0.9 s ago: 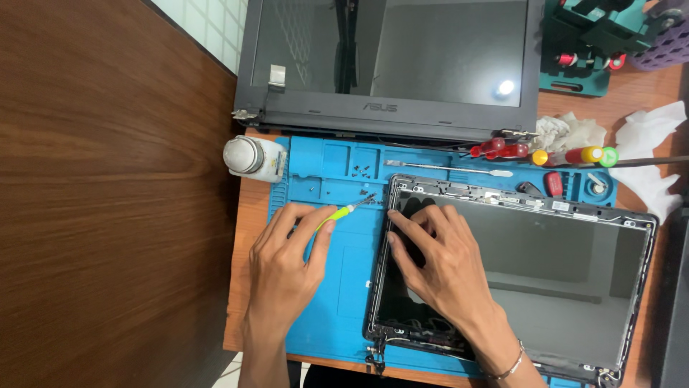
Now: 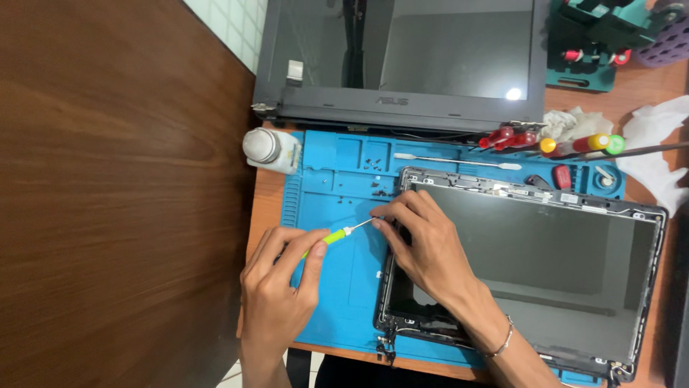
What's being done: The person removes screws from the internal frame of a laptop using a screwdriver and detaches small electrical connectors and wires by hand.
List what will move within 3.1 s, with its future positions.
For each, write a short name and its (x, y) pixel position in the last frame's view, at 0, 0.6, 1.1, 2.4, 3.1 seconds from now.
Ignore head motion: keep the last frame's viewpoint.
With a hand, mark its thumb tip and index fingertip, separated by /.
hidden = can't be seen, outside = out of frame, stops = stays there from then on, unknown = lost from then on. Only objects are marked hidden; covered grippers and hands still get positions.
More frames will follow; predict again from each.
small lime-green screwdriver: (335, 236) (308, 243) (334, 266) (360, 311) (370, 331)
left hand: (322, 244)/(323, 234) (296, 251)/(296, 242) (317, 270)/(318, 263) (344, 318)/(348, 303) (359, 341)/(352, 329)
right hand: (377, 225)/(376, 214) (366, 223)/(364, 214) (381, 254)/(387, 244) (396, 295)/(403, 282) (399, 307)/(407, 286)

